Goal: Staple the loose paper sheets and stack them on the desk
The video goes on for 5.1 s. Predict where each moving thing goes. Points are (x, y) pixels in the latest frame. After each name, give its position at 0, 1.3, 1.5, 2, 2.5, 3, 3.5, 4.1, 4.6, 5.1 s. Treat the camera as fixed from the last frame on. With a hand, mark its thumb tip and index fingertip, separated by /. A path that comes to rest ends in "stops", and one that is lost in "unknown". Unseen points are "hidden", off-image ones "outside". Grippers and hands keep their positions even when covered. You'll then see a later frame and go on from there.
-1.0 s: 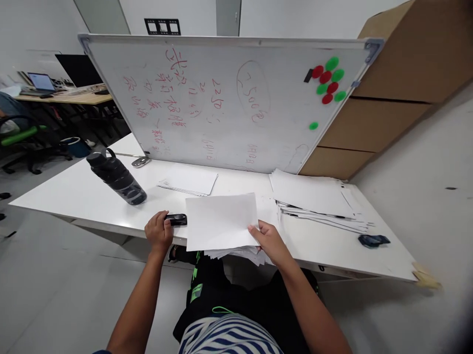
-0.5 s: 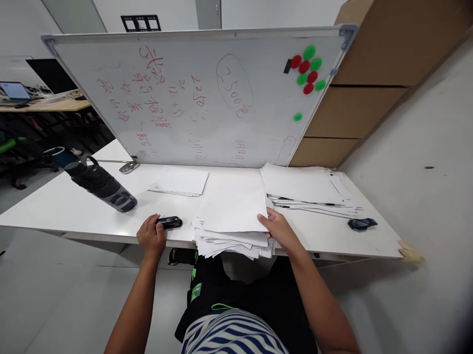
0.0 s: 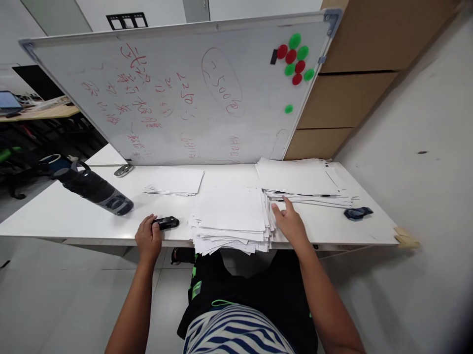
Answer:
faintly printed white paper sheets: (176, 181) (176, 181) (176, 181) (180, 182) (179, 181) (180, 181) (197, 169) (241, 201) (212, 222) (205, 213)
left hand: (156, 224)/(157, 217) (161, 214)/(159, 206) (189, 198)/(187, 189) (195, 191)/(194, 186) (189, 188)/(190, 186) (189, 187)/(187, 190) (197, 183)/(194, 185) (219, 209)/(217, 210) (191, 220)/(201, 211) (172, 231)/(178, 217)
right hand: (274, 204)/(283, 196) (292, 208)/(295, 201) (293, 208)/(295, 201) (294, 208)/(295, 201) (294, 207)/(295, 201) (294, 208)/(294, 201) (293, 207)/(291, 202) (279, 216)/(267, 212) (240, 225)/(229, 215) (234, 237)/(225, 238)

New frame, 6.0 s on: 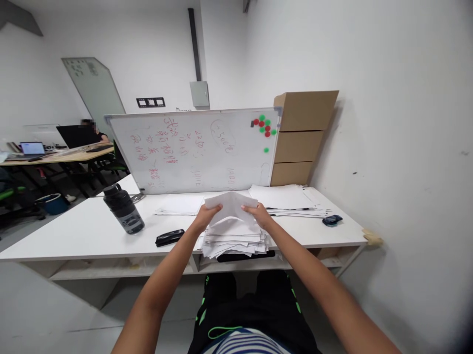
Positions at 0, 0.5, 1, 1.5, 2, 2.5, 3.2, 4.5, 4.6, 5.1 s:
faintly printed white paper sheets: (231, 208) (232, 213) (235, 214) (237, 216) (234, 216) (241, 223) (246, 232) (193, 246) (194, 248) (196, 252)
left hand: (222, 206)/(222, 203) (224, 205)/(222, 204) (222, 208)/(223, 207) (226, 210)/(226, 208) (225, 207)/(223, 206) (216, 217)/(212, 214) (180, 238)/(172, 226) (178, 212)/(177, 213) (185, 213)/(182, 214) (189, 217)/(185, 219)
right hand: (242, 207)/(241, 205) (244, 208)/(243, 209) (250, 211)/(246, 207) (252, 213)/(248, 208) (249, 211)/(246, 212) (259, 220)/(255, 219) (256, 225)/(255, 225) (203, 244)/(204, 236) (203, 249)/(203, 246) (202, 260)/(204, 273)

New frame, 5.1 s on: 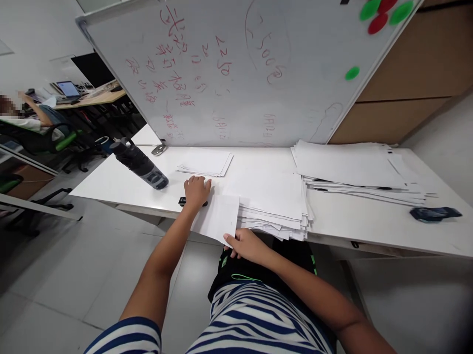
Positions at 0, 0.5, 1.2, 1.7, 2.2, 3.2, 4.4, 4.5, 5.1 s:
black stapler: (193, 202) (194, 203) (196, 205) (197, 203) (189, 194) (186, 192) stops
faintly printed white paper sheets: (218, 216) (220, 216) (253, 191) (267, 182) (264, 188) stops
paper sheets with black ink marks: (206, 162) (206, 162) (206, 162) (206, 162) (206, 162) (206, 160) (211, 162) (213, 156) (250, 143)
left hand: (210, 180)/(206, 180) (198, 175)/(201, 176) (184, 188)/(192, 197) (183, 188)/(191, 197) (174, 180)/(184, 189) (220, 167)/(218, 167) (214, 166)/(212, 169) (212, 163)/(210, 167) (243, 155)/(238, 159)
right hand: (223, 235)/(225, 247) (224, 235)/(224, 243) (273, 204)/(268, 210) (290, 195)/(286, 193) (310, 196)/(319, 187) (316, 196)/(320, 187) stops

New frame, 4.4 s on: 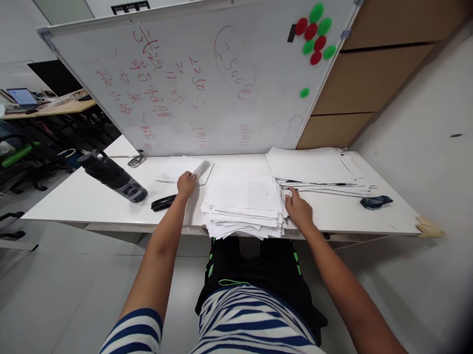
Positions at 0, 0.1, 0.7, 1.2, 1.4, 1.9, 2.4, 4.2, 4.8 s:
black stapler: (164, 203) (164, 203) (164, 203) (164, 203) (164, 203) (164, 203) (164, 203) (171, 202) (178, 206)
paper sheets with black ink marks: (192, 171) (194, 165) (225, 152) (256, 169) (250, 172) (244, 179) (244, 188) hidden (210, 207)
left hand: (195, 175)/(193, 178) (193, 172)/(192, 176) (220, 163)/(216, 167) (224, 173)/(221, 177) (221, 181)/(221, 177) (223, 182)/(223, 179) (226, 190)/(226, 188) (175, 205)/(171, 199) (186, 208)/(181, 205)
right hand: (288, 196)/(290, 188) (288, 196)/(289, 188) (288, 195)/(288, 189) (279, 178)/(276, 173) (271, 178)/(272, 174) (268, 182)/(269, 171) (265, 190)/(266, 190) unknown

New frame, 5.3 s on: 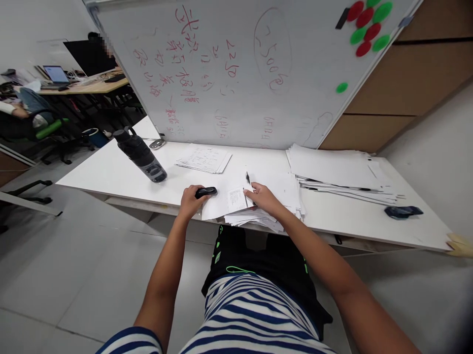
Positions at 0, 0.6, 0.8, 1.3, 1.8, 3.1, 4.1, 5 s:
paper sheets with black ink marks: (227, 196) (229, 194) (230, 194) (228, 195) (227, 196) (259, 187) stops
left hand: (208, 195)/(204, 189) (214, 170)/(212, 175) (218, 171)/(215, 175) (216, 172)/(215, 172) (196, 181)/(200, 190) (195, 181)/(199, 189) (219, 168)/(213, 164) (213, 165)/(209, 165)
right hand: (243, 190)/(243, 191) (243, 190)/(242, 188) (243, 190)/(241, 188) (244, 191)/(243, 184) (245, 190)/(246, 189) (287, 189)/(294, 181) (313, 185)/(319, 179) (314, 186)/(318, 179)

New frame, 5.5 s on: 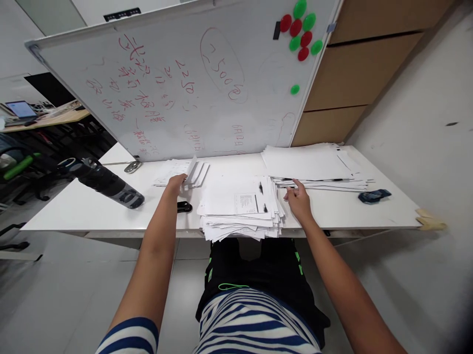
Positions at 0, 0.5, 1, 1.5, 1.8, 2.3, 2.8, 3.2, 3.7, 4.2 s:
paper sheets with printed form: (185, 171) (183, 173) (185, 164) (253, 205) (245, 206) (238, 203) (232, 190) (234, 200) (241, 198) (214, 215)
left hand: (186, 176)/(186, 180) (188, 176)/(185, 180) (182, 163)/(181, 166) (264, 228)/(263, 231) (255, 227)/(253, 222) (213, 202)/(217, 197) (217, 195)/(216, 191) (206, 195)/(212, 196) (182, 209)/(177, 201) (186, 213)/(184, 207)
right hand: (289, 187)/(293, 179) (289, 187)/(293, 179) (291, 185)/(293, 178) (270, 208)/(262, 201) (269, 211)/(264, 205) (267, 206)/(258, 200) (255, 198)/(252, 195) (256, 206)/(251, 203) (261, 207)/(259, 207) (235, 217)/(230, 202)

